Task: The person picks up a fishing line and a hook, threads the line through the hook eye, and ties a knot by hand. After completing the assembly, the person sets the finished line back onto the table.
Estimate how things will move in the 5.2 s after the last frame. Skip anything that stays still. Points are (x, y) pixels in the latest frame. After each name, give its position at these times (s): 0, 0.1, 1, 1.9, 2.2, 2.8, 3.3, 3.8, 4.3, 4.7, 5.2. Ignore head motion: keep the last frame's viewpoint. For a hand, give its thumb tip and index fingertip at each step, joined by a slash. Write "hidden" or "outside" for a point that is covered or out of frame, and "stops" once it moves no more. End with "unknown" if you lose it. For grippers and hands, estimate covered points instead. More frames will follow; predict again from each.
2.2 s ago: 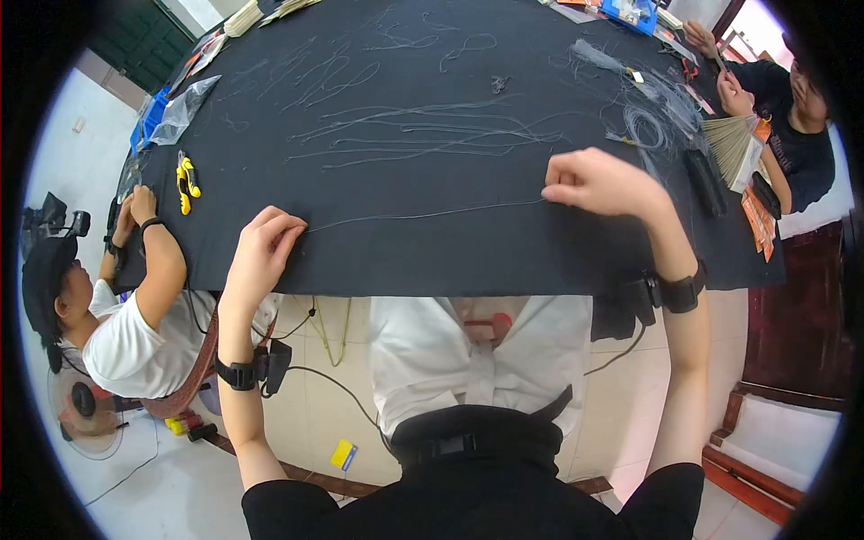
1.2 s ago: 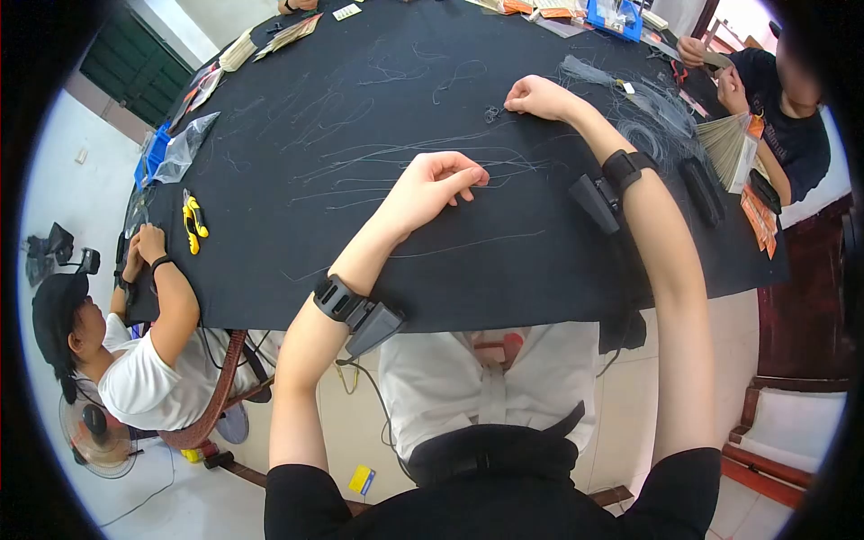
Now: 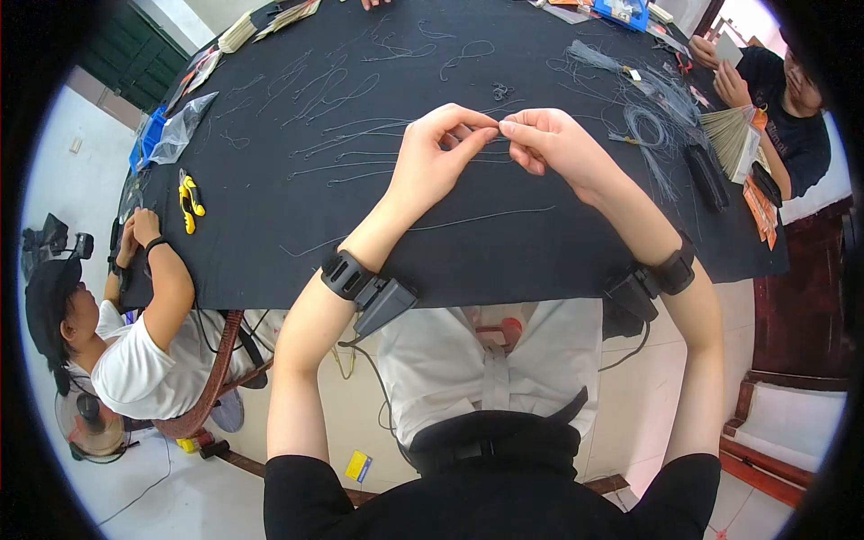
gray fishing line: (424, 228) (424, 228) (424, 228) (424, 228) (430, 229) (358, 229) stops
small metal fishing hook: (499, 126) (499, 127) (489, 134) (498, 145) (501, 158) (522, 181) stops
left hand: (490, 135)/(492, 126) (490, 134)/(492, 126) (484, 136)/(484, 126) (493, 149)/(492, 150) (497, 159)/(497, 164) (516, 187)/(515, 191) (514, 186)/(513, 189) (516, 176)/(518, 178) (514, 183)/(513, 185) (507, 179)/(508, 184) (509, 186)/(507, 190)
right hand: (500, 126)/(510, 147) (503, 127)/(506, 150) (511, 122)/(504, 128) (516, 150)/(519, 148) (534, 224)/(538, 215) (529, 175)/(525, 171) (528, 180)/(523, 181) (530, 172)/(524, 173) (525, 174)/(525, 174) unknown

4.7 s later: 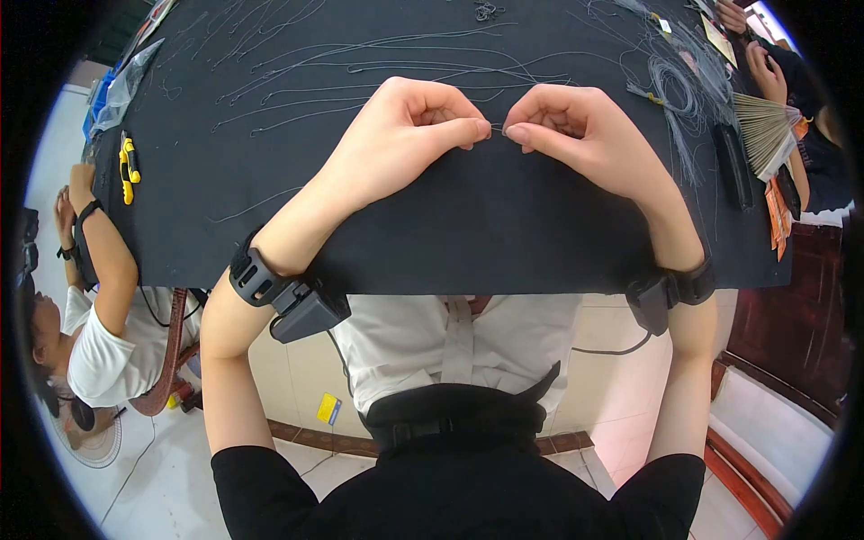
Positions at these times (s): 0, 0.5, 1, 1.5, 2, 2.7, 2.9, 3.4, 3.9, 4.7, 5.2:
gray fishing line: (277, 194) (277, 196) (279, 195) (278, 195) (278, 196) (279, 195) (279, 193) (281, 193) (293, 188) (272, 203) (402, 228)
small metal fishing hook: (501, 131) (496, 135) (500, 127) (499, 129) (501, 127) (492, 116) (496, 119) (504, 116) (527, 137) (508, 87) (428, 17)
left hand: (481, 129)/(483, 134) (483, 139)/(482, 143) (493, 128)/(494, 133) (478, 129)/(476, 135) (490, 131)/(488, 123) (482, 115)/(480, 117) (486, 118)/(483, 121) (492, 119)/(491, 123) (506, 141)/(508, 136) (494, 79)/(505, 88) (401, 7)/(432, 22)

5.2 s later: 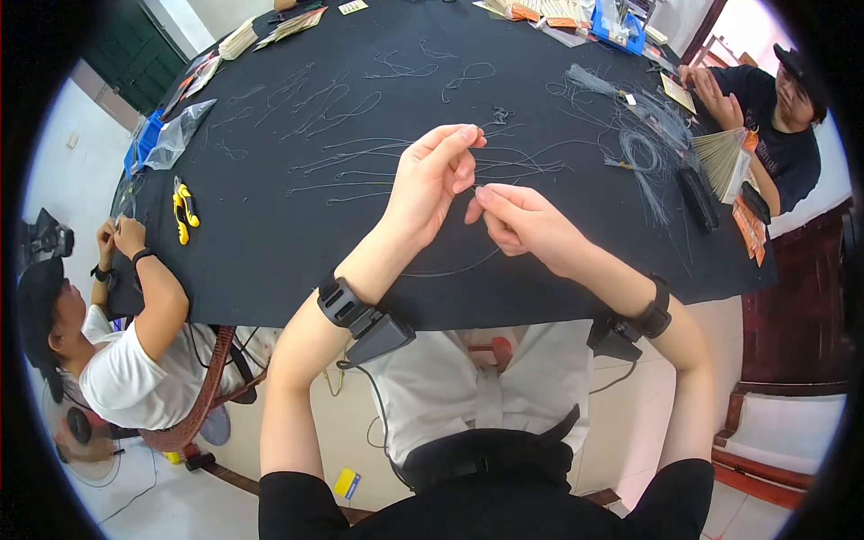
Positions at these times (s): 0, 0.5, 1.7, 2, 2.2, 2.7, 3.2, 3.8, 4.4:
gray fishing line: (462, 271) (467, 273) (537, 170) (546, 183) (543, 208) (543, 215) (546, 200) (541, 189) (536, 208)
small metal fishing hook: (481, 131) (494, 144) (479, 162) (482, 164) (487, 165) (521, 181) (503, 165) (509, 175) (518, 188)
left hand: (467, 124)/(482, 134) (484, 141)/(495, 149) (477, 160)/(477, 164) (477, 164)/(476, 168) (480, 167)/(478, 172) (509, 184)/(512, 176) (497, 167)/(499, 171) (501, 177)/(498, 179) (509, 191)/(504, 192)
right hand: (479, 191)/(473, 225) (480, 203)/(476, 235) (598, 111)/(585, 114) (583, 119)/(569, 125) (567, 140)/(547, 137) (551, 162)/(535, 146) (568, 147)/(558, 150) (570, 153)/(560, 156) (530, 195)/(529, 193)

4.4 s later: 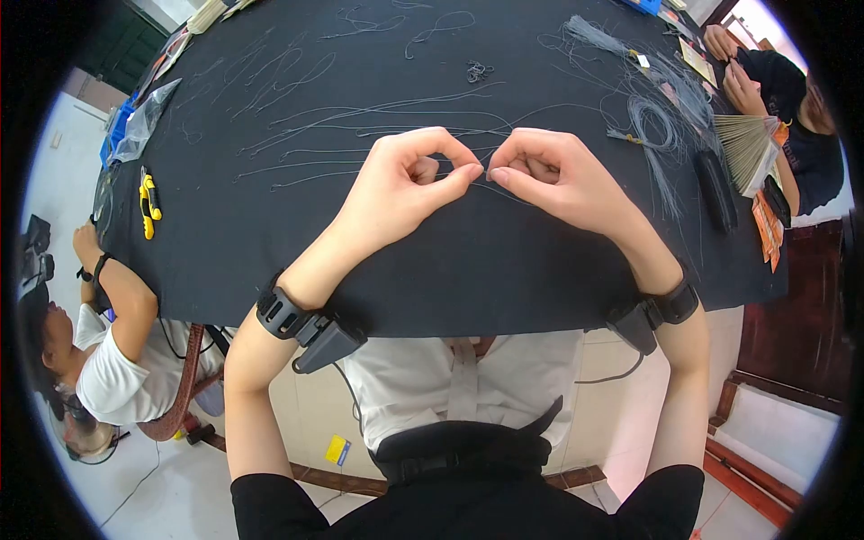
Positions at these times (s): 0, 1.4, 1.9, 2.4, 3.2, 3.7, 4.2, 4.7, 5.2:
small metal fishing hook: (485, 169) (492, 176) (497, 189) (485, 172) (499, 183) (491, 162) (484, 161) (484, 170) (484, 171)
left hand: (472, 173)/(467, 174) (479, 182)/(482, 173) (484, 191)/(485, 187) (469, 179)/(472, 172) (484, 189)/(487, 182) (473, 169)/(476, 162) (464, 163)/(470, 153) (464, 173)/(474, 159) (463, 176)/(473, 162)
right hand: (500, 179)/(501, 174) (506, 168)/(493, 125) (502, 187)/(495, 180) (516, 168)/(493, 144) (506, 183)/(480, 136) (506, 165)/(506, 164) (523, 147)/(521, 149) (513, 167)/(524, 171) (513, 172)/(520, 175)

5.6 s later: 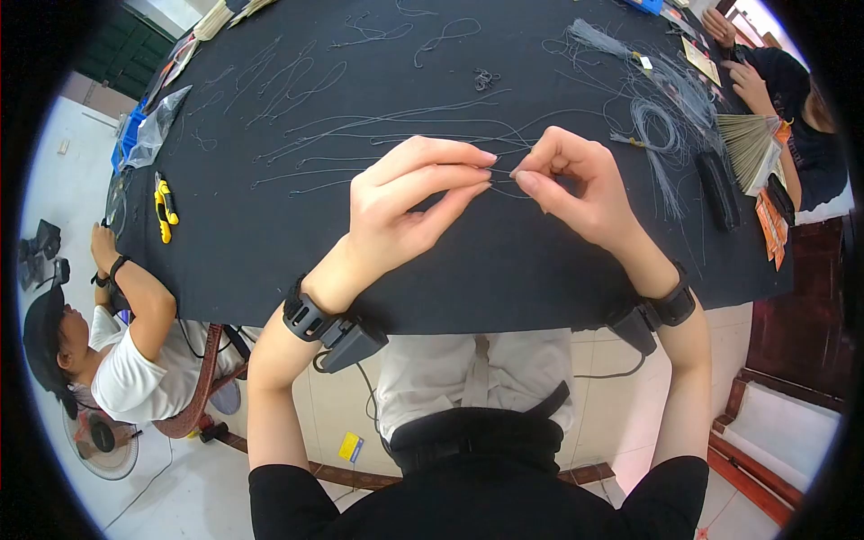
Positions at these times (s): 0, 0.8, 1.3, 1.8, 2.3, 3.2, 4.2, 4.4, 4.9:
gray fishing line: (513, 196) (513, 199) (488, 193) (507, 190) (506, 192) (504, 199) (527, 206) (509, 201) (494, 196)
small metal fishing hook: (493, 182) (495, 184) (480, 163) (503, 192) (501, 190) (501, 197) (508, 201) (505, 197) (491, 171)
left hand: (475, 186)/(482, 174) (479, 187)/(487, 178) (467, 171)/(469, 167) (485, 200)/(490, 193) (482, 197)/(487, 190) (488, 200)/(493, 194) (492, 205)/(497, 197) (489, 203)/(496, 193) (475, 176)/(482, 171)
right hand: (519, 179)/(529, 182) (521, 184)/(524, 182) (506, 193)/(513, 195) (517, 184)/(524, 187) (508, 184)/(513, 185) (514, 194)/(510, 201) (506, 178)/(501, 183) (500, 190)/(494, 192) (507, 209)/(504, 215)

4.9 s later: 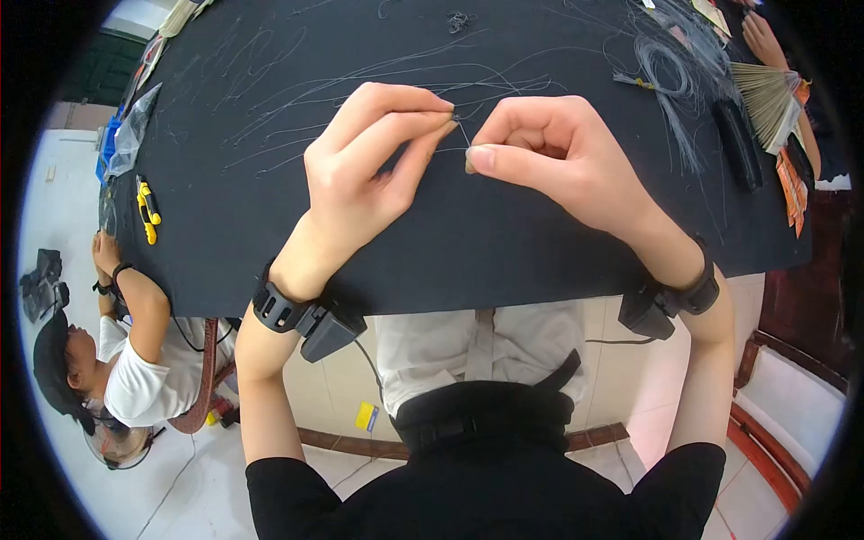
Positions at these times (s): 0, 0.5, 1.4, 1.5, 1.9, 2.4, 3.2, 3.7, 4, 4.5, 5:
gray fishing line: (462, 148) (506, 163) (493, 174) (491, 175) (457, 160) (507, 169) (497, 180) (495, 174) (501, 173) (506, 185) (482, 193)
small metal fishing hook: (456, 119) (482, 156) (462, 137) (448, 112) (462, 127) (481, 154) (475, 150) (452, 115) (468, 145) (484, 161) (445, 119)
left hand: (438, 127)/(442, 119) (462, 164)/(470, 153) (445, 145)/(451, 132) (430, 123)/(432, 113) (442, 134)/(450, 123) (462, 162)/(468, 152) (453, 155)/(463, 145) (434, 122)/(441, 115) (454, 148)/(460, 138) (464, 169)/(467, 158) (424, 125)/(429, 114)
right hand: (478, 163)/(478, 170) (495, 111)/(487, 132) (467, 145)/(461, 153) (469, 151)/(463, 162) (483, 163)/(470, 171) (498, 115)/(481, 136) (474, 146)/(466, 158) (484, 149)/(474, 163) (483, 142)/(473, 158) (482, 118)/(471, 137) (471, 148)/(460, 161)

